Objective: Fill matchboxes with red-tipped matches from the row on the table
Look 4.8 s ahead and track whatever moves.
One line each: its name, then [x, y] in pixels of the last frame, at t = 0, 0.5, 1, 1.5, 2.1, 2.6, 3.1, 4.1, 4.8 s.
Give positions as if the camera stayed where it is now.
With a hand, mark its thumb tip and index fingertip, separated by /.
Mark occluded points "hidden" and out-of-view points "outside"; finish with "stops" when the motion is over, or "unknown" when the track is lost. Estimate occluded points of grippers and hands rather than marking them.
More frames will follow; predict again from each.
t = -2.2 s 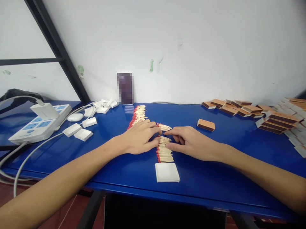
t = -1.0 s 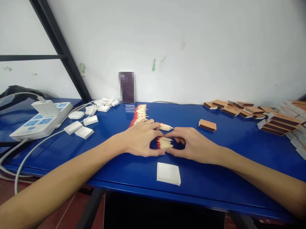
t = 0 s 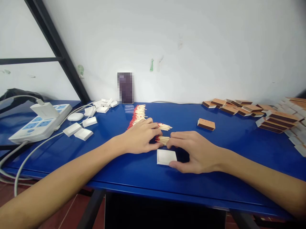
right hand: [169, 161]/[170, 152] [165, 144]/[163, 140] [165, 142]/[165, 143] [165, 141]/[162, 136] [167, 142]/[163, 139] stops

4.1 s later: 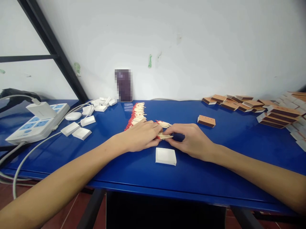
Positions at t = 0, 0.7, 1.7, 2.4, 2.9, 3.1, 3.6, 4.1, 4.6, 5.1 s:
white matchbox tray: [165, 156] [165, 156] [165, 156] [165, 156] [165, 156] [165, 156] [169, 159] stops
bundle of red-tipped matches: [165, 136] [166, 136] [168, 154] [168, 155] [168, 155] [168, 157] [169, 157] [170, 157] [170, 157] [172, 157]
left hand: [161, 140]/[156, 138] [162, 139]/[158, 137] [166, 160]/[156, 158] [160, 159]/[159, 158] [157, 159]/[163, 155] [162, 159]/[164, 155] [164, 158]/[164, 153] [165, 156]/[162, 157] [167, 163]/[163, 156] [166, 160]/[163, 158]
right hand: [168, 137]/[164, 137] [167, 138]/[163, 137] [171, 156]/[169, 158] [170, 159]/[168, 158] [171, 157]/[169, 157] [173, 159]/[169, 160] [180, 160]/[170, 158] [176, 160]/[169, 156] [183, 157]/[171, 155] [179, 153]/[171, 154]

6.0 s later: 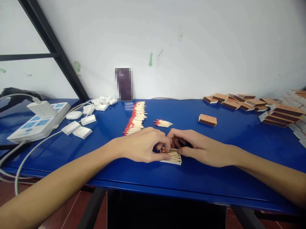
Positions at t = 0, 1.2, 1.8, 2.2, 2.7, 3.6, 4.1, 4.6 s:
white matchbox tray: [171, 157] [170, 158] [169, 157] [167, 152] stops
bundle of red-tipped matches: [172, 155] [170, 158] [168, 156] [166, 151] [166, 151] [166, 149] [168, 152] [167, 150]
left hand: [170, 159]/[166, 155] [161, 134]/[157, 138] [161, 141]/[161, 136] [162, 140]/[162, 139] [162, 137]/[158, 138] [161, 143]/[161, 143] [161, 138]/[161, 139] [159, 138]/[156, 139]
right hand: [177, 150]/[172, 151] [177, 160]/[169, 150] [176, 161]/[178, 164] [175, 156]/[165, 156] [174, 146]/[173, 142] [174, 157]/[169, 149] [178, 159]/[173, 157] [176, 157]/[169, 150]

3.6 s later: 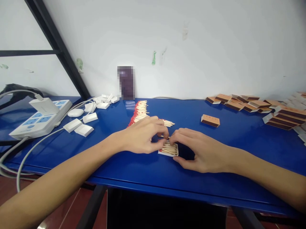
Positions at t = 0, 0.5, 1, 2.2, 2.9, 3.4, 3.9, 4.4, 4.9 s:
white matchbox tray: [168, 149] [171, 152] [170, 151] [171, 145] [173, 146] stops
few loose red-tipped matches: [167, 139] [166, 138] [165, 139] [171, 143] hidden hidden hidden hidden hidden
left hand: [163, 143]/[163, 143] [163, 138]/[163, 138] [162, 137]/[158, 139] [167, 146]/[165, 139] [167, 151]/[168, 145] [168, 151]/[166, 145] stops
right hand: [177, 157]/[171, 148] [180, 159]/[175, 157] [178, 157]/[171, 150] [178, 147]/[177, 144] [176, 143]/[176, 144] [174, 145]/[176, 148] [175, 143]/[177, 147] [174, 145]/[175, 148] [174, 147]/[175, 148]

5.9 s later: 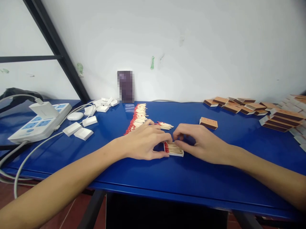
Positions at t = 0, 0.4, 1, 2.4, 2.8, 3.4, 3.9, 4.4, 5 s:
white matchbox tray: [174, 149] [171, 142] [173, 143] hidden hidden hidden hidden hidden hidden
bundle of red-tipped matches: [173, 148] [171, 141] [173, 142] hidden hidden hidden hidden hidden hidden
orange and brown matchbox sleeve: [208, 123] [201, 131] [188, 144] hidden [295, 107] stops
white matchbox tray: [84, 134] [84, 134] [84, 134] [84, 134] [85, 135] [86, 136] hidden hidden [166, 156]
orange and brown matchbox sleeve: [232, 108] [232, 108] [232, 108] [232, 108] [232, 108] [225, 111] [220, 117] [212, 124] [212, 124]
left hand: [169, 155]/[167, 146] [167, 147]/[167, 140] [169, 149]/[174, 138] [132, 128]/[136, 130] [106, 131]/[111, 129] [97, 124]/[100, 120] [94, 138]/[98, 145] [191, 162]/[176, 150] [157, 117]/[155, 122]

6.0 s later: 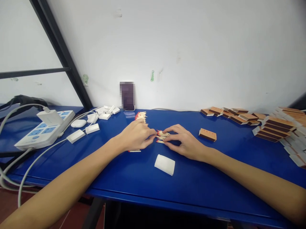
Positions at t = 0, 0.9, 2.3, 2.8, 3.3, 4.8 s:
left hand: [154, 136]/[154, 136] [155, 145]/[157, 144] [155, 141]/[156, 140] [155, 142]/[155, 141] [156, 142]/[156, 142] [152, 140]/[154, 141]
right hand: [166, 143]/[162, 143] [172, 144]/[167, 145] [167, 142]/[167, 145] [168, 142]/[170, 145] stops

